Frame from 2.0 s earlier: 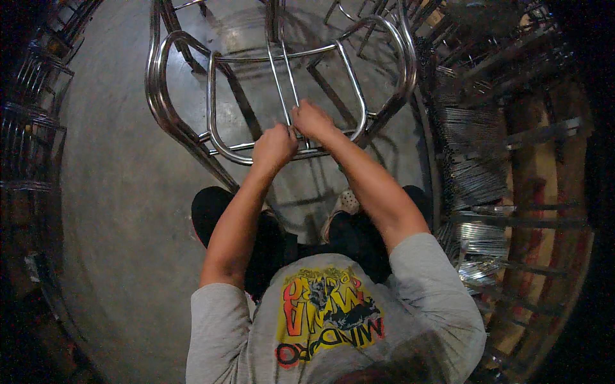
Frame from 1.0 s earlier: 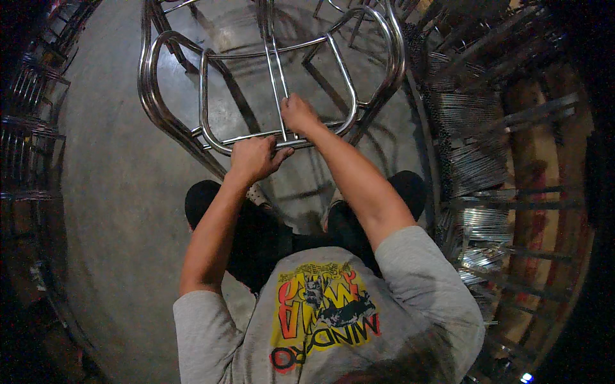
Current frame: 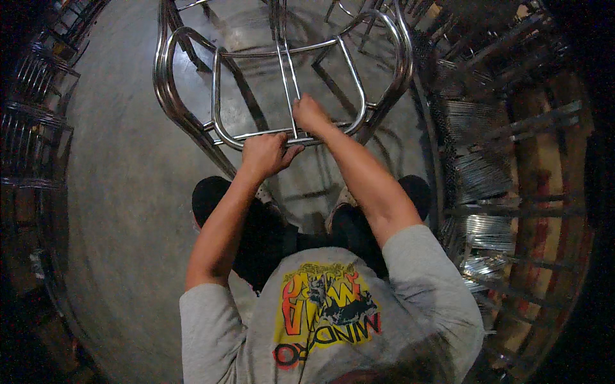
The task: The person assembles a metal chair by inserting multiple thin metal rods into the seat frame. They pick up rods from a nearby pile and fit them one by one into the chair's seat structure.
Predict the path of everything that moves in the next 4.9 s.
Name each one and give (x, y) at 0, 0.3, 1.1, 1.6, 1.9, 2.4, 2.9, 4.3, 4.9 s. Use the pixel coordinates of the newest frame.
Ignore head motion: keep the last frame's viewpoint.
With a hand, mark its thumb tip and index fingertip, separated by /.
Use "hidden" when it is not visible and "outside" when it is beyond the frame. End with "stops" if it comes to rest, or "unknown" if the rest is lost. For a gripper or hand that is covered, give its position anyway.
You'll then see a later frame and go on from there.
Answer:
chrome tubular chair frame: (286, 73) (285, 73) (283, 71) (281, 98) (285, 102) (284, 101) (283, 75) (271, 85) (274, 76)
left hand: (302, 149)/(282, 145) (301, 147)/(280, 147) (302, 145)/(281, 145) (300, 176)/(283, 166) (304, 184)/(286, 172) (308, 167)/(286, 159) (307, 151)/(282, 149) (295, 179)/(272, 173) (293, 165)/(279, 158)
right hand: (294, 101)/(301, 103) (295, 101)/(301, 105) (292, 100)/(300, 104) (333, 109)/(334, 109) (348, 125)/(346, 123) (292, 93)/(299, 104) (288, 89)/(291, 92) (470, 35)/(471, 39) (441, 96)/(450, 102)

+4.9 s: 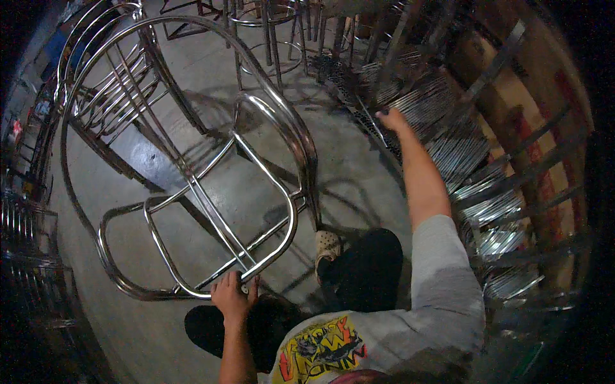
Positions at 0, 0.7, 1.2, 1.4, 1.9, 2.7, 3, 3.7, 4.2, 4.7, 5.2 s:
thin bent metal rod: (363, 108) (183, 158) (181, 209) (176, 202) (178, 192) (189, 199) (189, 193) (181, 193) (190, 184) (193, 176) (194, 181)
left hand: (254, 277)/(239, 278) (210, 240)/(177, 222) (182, 186)/(187, 188) (180, 178)/(186, 180) (180, 170)/(184, 172) (217, 215)/(223, 220) (211, 210)/(218, 215) (202, 211)/(210, 214) (208, 200)/(211, 207) (209, 195)/(211, 201) (210, 201)/(209, 209)
right hand: (375, 114)/(388, 113) (303, 268)/(301, 257) (270, 282)/(273, 285) (260, 273)/(268, 278) (248, 260)/(249, 262) (233, 248)/(237, 240) (246, 241)/(252, 230) (246, 244)/(251, 229) (245, 246)/(251, 231) (244, 245)/(249, 229) (245, 247)/(242, 223)

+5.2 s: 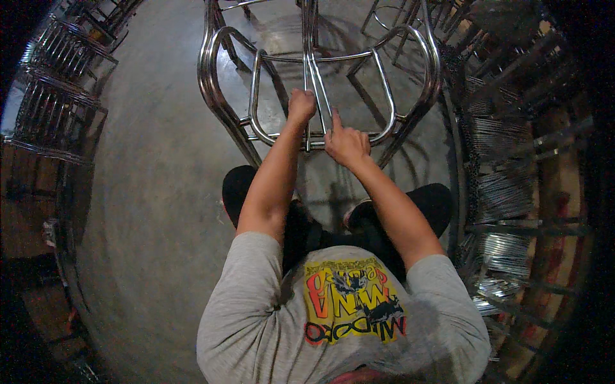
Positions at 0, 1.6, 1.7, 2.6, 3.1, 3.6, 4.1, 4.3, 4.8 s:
chrome tubular chair frame: (320, 77) (320, 80) (320, 80) (323, 76) (322, 75) (321, 79) (321, 92) stops
left hand: (309, 89)/(302, 96) (305, 102)/(305, 112) (305, 101)/(306, 112) (309, 85)/(307, 93) (315, 86)/(313, 95) (303, 94)/(302, 105) (303, 100)/(303, 113) (306, 101)/(307, 114) (305, 102)/(307, 115)
right hand: (329, 134)/(337, 115) (326, 127)/(338, 111) (327, 128)/(340, 114) (329, 133)/(339, 136) (327, 138)/(340, 138) (329, 145)/(341, 144) (330, 167)/(343, 153) stops

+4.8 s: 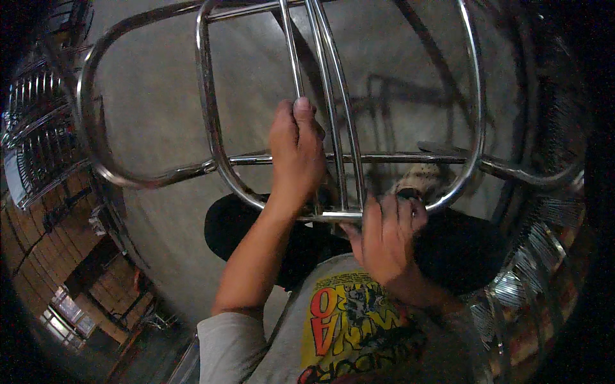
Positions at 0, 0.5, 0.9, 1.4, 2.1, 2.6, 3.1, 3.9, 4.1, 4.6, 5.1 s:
chrome tubular chair frame: (338, 91) (343, 74) (343, 61) (343, 65) (336, 28) (336, 28) (336, 28) (342, 24) (337, 25) (316, 36) (316, 41)
thin bent metal rod: (313, 21) (313, 21) (313, 21) (313, 21) (313, 21) (332, 9) (328, 11) outside stops
thin bent metal rod: (325, 21) (325, 21) (325, 21) (325, 21) (321, 19) (341, 19) (333, 24) outside stops
thin bent metal rod: (287, 24) (289, 15) (288, 7) (292, 14) (299, 2) (296, 3) (300, 2) (301, 3) (300, 3) (330, 7) (296, 15)
left hand: (302, 101)/(311, 118) (301, 77)/(308, 90) (308, 71)/(313, 86) (317, 90)/(310, 98) (323, 46)/(316, 57) (321, 43)/(329, 57) (320, 45)/(322, 55) outside outside outside outside
right hand: (351, 226)/(371, 198) (348, 209)/(367, 194) (346, 203)/(367, 188) (346, 199)/(367, 186) (343, 88)/(359, 79) (345, 74)/(352, 89) (341, 76)/(351, 82) (446, 27)/(470, 23) (446, 30)/(475, 26) (432, 27)/(456, 24) (426, 26)/(447, 21)

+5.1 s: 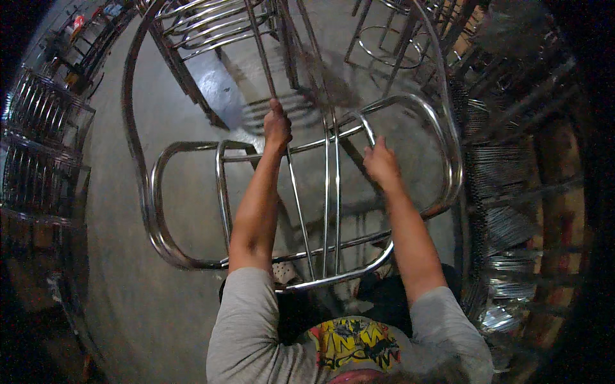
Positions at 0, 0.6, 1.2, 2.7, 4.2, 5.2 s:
chrome tubular chair frame: (298, 168) (299, 168) (296, 161) (303, 182) (303, 174) (303, 174)
thin bent metal rod: (327, 144) (312, 144) (290, 147) (299, 157) stops
thin bent metal rod: (337, 141) (330, 140) (329, 135) (310, 157) stops
left hand: (273, 98)/(282, 121) (280, 105)/(290, 114) (288, 112)/(288, 117) (283, 165)/(269, 156) (380, 228)/(373, 191) (348, 200)/(326, 174)
right hand: (365, 149)/(378, 141) (305, 165)/(312, 142) (320, 156)/(328, 136) (378, 214)/(379, 187) unknown

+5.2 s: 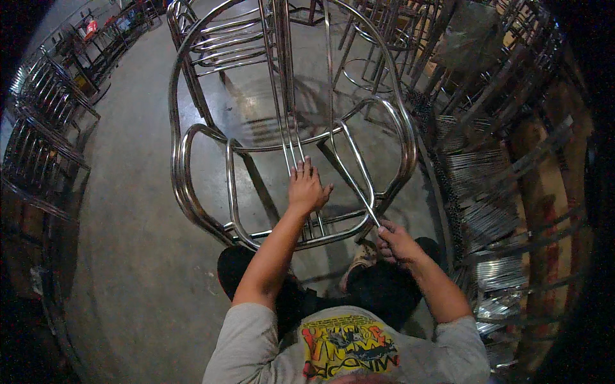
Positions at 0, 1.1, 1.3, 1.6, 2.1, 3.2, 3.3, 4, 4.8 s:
thin bent metal rod: (332, 140) (322, 137) (311, 142) (306, 142) stops
thin bent metal rod: hidden hidden hidden hidden hidden hidden hidden (481, 159) (269, 157)
left hand: (331, 185)/(312, 165) (310, 177)/(303, 156) (307, 177)/(299, 162) (310, 175)/(302, 160) (313, 176)/(301, 158) (291, 183)/(290, 164) (291, 181)/(290, 165) (310, 171)/(302, 155) (271, 121)/(271, 128)
right hand: (379, 228)/(374, 228) (341, 205)/(340, 210) (334, 192)/(342, 195) (324, 187)/(328, 196) (322, 177)/(326, 185) (443, 183)/(451, 183) (442, 186)/(450, 185) (554, 239)/(544, 233) (350, 249)/(340, 248)

